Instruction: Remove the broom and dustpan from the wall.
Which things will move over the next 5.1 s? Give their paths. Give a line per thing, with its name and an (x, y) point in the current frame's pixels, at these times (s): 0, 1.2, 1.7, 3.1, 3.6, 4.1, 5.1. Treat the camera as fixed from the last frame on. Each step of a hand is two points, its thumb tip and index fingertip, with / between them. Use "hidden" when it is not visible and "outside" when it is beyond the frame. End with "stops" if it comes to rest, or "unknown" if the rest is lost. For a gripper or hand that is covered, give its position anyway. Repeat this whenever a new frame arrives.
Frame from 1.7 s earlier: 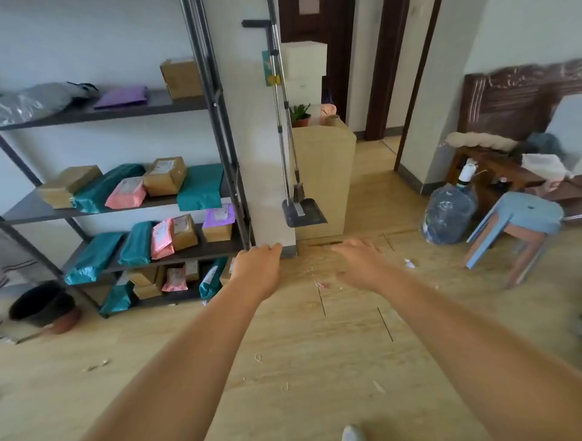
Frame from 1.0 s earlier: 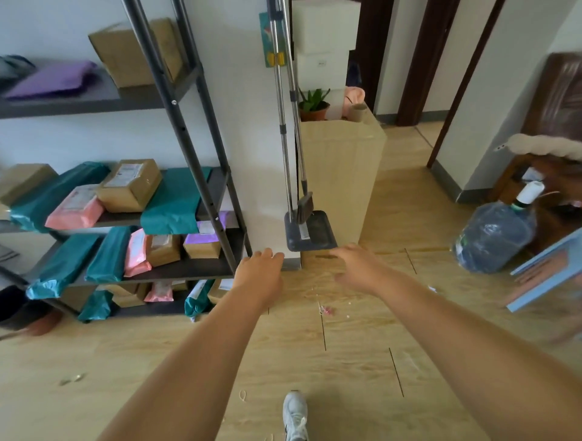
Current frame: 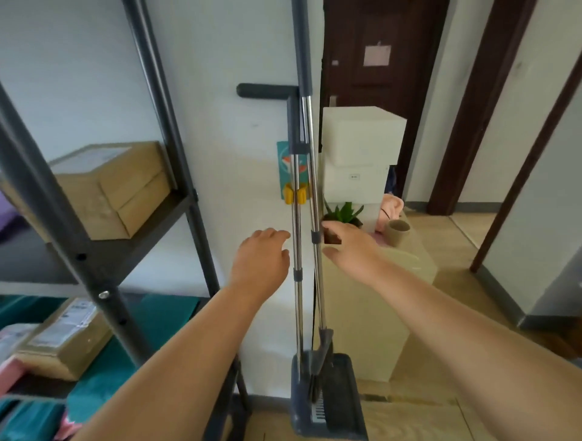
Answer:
broom with steel shaft and gray grip: (314, 214) (334, 199) (341, 202) (334, 238) (319, 270) (348, 319) outside
gray long-handled dustpan: (326, 396) (312, 352) (317, 364) (305, 401) (318, 426) (312, 426) outside
left hand: (285, 241)/(288, 224) (298, 165)/(293, 165) (291, 184)/(289, 177) (275, 212)/(276, 204) (305, 254)/(303, 253) (296, 308)/(294, 305) (247, 380)/(245, 383)
right hand: (322, 245)/(321, 218) (319, 217)/(319, 214) (315, 229)/(318, 227) (300, 258)/(293, 252) (293, 291)/(292, 296) (322, 331)/(334, 343) (292, 427)/(301, 426)

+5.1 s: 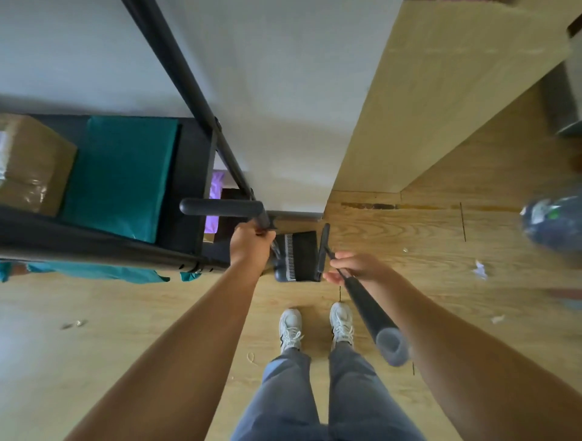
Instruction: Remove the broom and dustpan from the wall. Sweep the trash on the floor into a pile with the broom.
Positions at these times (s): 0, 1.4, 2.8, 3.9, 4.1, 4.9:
broom with steel shaft and gray grip: (344, 273) (385, 325) outside outside outside outside
gray long-handled dustpan: (296, 256) (296, 245) stops
crumpled lavender paper: (480, 269) (480, 269) (480, 269) outside outside (356, 306)
small white paper scrap: (497, 319) (497, 319) (497, 319) (497, 319) (497, 319) outside
left hand: (272, 229)/(270, 231) (348, 295)/(342, 281) outside outside outside outside
right hand: (329, 268)/(335, 261) (390, 341)/(398, 352) outside outside outside outside

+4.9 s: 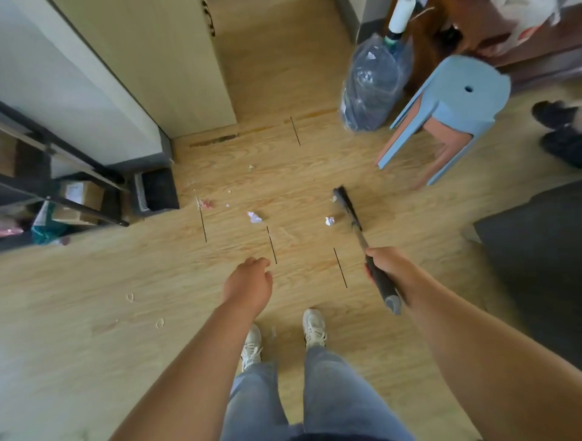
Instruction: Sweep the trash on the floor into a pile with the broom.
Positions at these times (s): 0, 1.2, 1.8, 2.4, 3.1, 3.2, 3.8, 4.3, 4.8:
broom with steel shaft and gray grip: (362, 241) (254, 317) (227, 275) (256, 168) (206, 169) (204, 153) (188, 106) (185, 133) (199, 187)
crumpled lavender paper: (255, 217) (255, 217) (255, 217) (255, 217) (255, 217) (255, 217) (255, 217) (255, 217) (165, 209)
pink scrap: (206, 204) (206, 204) (206, 204) (206, 204) (206, 204) (206, 204) (206, 204) (206, 204) (176, 223)
small white paper scrap: (335, 197) (204, 276) stops
left hand: (267, 267)/(267, 258) (167, 363)/(170, 345) (151, 325)/(155, 308) (186, 232)/(186, 225) (146, 215)/(147, 209) (143, 212)/(145, 207) (150, 188)/(152, 187) (142, 181)/(143, 181) (136, 223)/(137, 218)
right hand: (368, 255)/(366, 263) (272, 348)/(270, 356) (247, 302)/(247, 309) (271, 181)/(272, 189) (229, 180)/(233, 187) (225, 166)/(229, 173) (200, 113)/(205, 119) (203, 136)/(209, 143) (225, 179)/(224, 180)

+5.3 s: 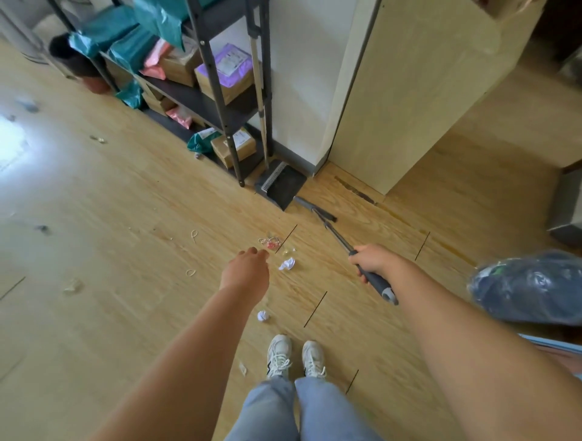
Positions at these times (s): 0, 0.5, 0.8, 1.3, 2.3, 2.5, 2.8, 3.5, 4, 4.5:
broom with steel shaft and gray grip: (340, 238) (336, 260) (327, 250) (307, 274) (253, 335) (209, 357) (219, 371) (207, 421) (238, 380) (165, 375)
crumpled lavender paper: (287, 264) (287, 264) (287, 264) (287, 264) (239, 305) (206, 325) (222, 292) stops
pink scrap: (272, 245) (272, 245) (272, 245) hidden hidden (180, 311) (201, 275) stops
small white paper scrap: hidden hidden hidden (261, 285) (216, 324) (176, 354) (218, 307) stops
left hand: (262, 258)/(265, 247) (268, 266)/(271, 255) (269, 266)/(270, 253) (247, 290)/(248, 277) (177, 359)/(184, 341) (136, 382)/(146, 362) (120, 401)/(135, 380) outside/(138, 427) (112, 420)/(128, 393) (82, 358)/(103, 343)
right hand: (351, 259)/(349, 255) (359, 280)/(352, 276) (347, 271)/(338, 266) (333, 294)/(324, 292) (263, 362)/(261, 367) (219, 385)/(221, 375) (231, 401)/(229, 392) (220, 438)/outside (239, 406)/(239, 409) (154, 416)/(163, 396)

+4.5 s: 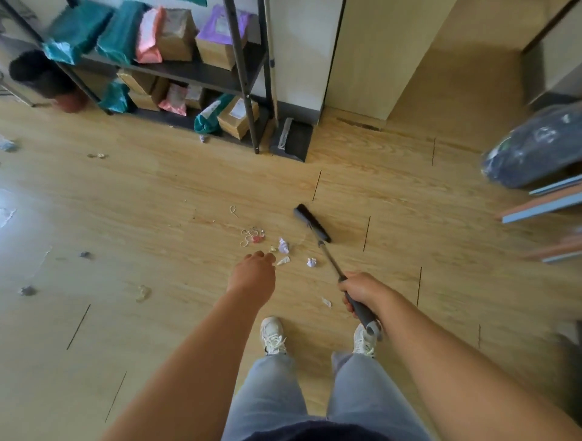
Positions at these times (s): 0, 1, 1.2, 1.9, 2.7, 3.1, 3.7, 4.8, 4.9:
broom with steel shaft and gray grip: (332, 261) (367, 188) (349, 192) (266, 250) (269, 327) (253, 332) (279, 396) (186, 310) (164, 305)
crumpled lavender paper: (283, 246) (283, 246) (283, 246) (283, 246) (283, 246) (223, 273) (271, 240) (271, 240) (147, 262)
white paper ball: (311, 262) (311, 262) (311, 262) (311, 262) (268, 278) (245, 287) (151, 269) stops
small white paper scrap: (284, 260) (284, 260) (284, 260) (284, 260) (284, 260) (227, 290) (255, 258) stops
left hand: (268, 264)/(272, 254) (290, 210)/(296, 203) (282, 216)/(285, 211) (218, 229)/(227, 224) (201, 287)/(215, 282) (196, 304)/(207, 297) (210, 336)/(223, 328) (89, 297)/(108, 288) (76, 294)/(94, 285)
right hand: (342, 287)/(335, 279) (371, 205)/(366, 212) (356, 212)/(351, 211) (273, 282)/(281, 269) (259, 363)/(273, 345) (248, 372)/(266, 349) (270, 430)/(260, 434) (186, 333)/(178, 339) (162, 328)/(155, 335)

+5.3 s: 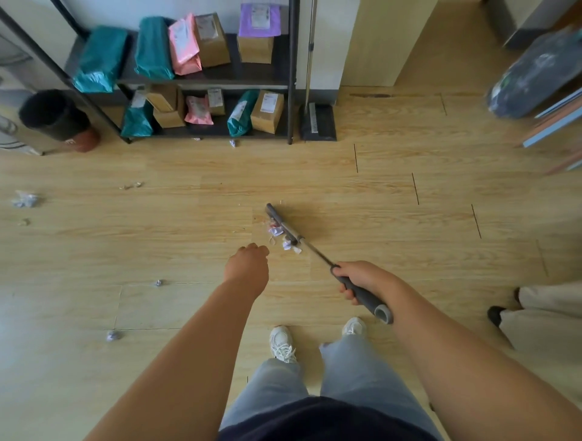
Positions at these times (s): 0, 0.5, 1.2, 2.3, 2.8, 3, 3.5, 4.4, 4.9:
broom with steel shaft and gray grip: (319, 255) (354, 209) (291, 211) (209, 294) (212, 260) (228, 241) (141, 274) (112, 350) (158, 408)
crumpled lavender paper: (276, 230) (268, 214) (265, 216) (217, 250) (166, 252) (166, 252) (166, 252) (138, 267) (129, 282)
white paper ball: (287, 244) (282, 231) (282, 231) (221, 267) (177, 268) (177, 268) (177, 268) (155, 281) (144, 294)
pink scrap: (273, 224) (262, 211) (261, 215) hidden (163, 260) (163, 260) (163, 260) (141, 272) (131, 288)
small white paper scrap: (296, 249) (188, 265) (188, 265) (188, 265) (188, 265) (188, 265) (188, 265) hidden hidden
left hand: (260, 256)/(264, 248) (266, 231)/(268, 223) (254, 229)/(253, 223) (165, 341)/(168, 331) (138, 323)/(142, 311) (133, 310)/(137, 298) (69, 324)/(79, 313) (32, 396)/(48, 380) outside/(48, 436)
right hand: (336, 270)/(330, 271) (363, 223)/(359, 230) (309, 220)/(304, 227) (223, 305)/(223, 313) (223, 271)/(222, 276) (232, 256)/(236, 265) (148, 291)/(154, 287) (121, 370)/(134, 355) (164, 434)/(166, 431)

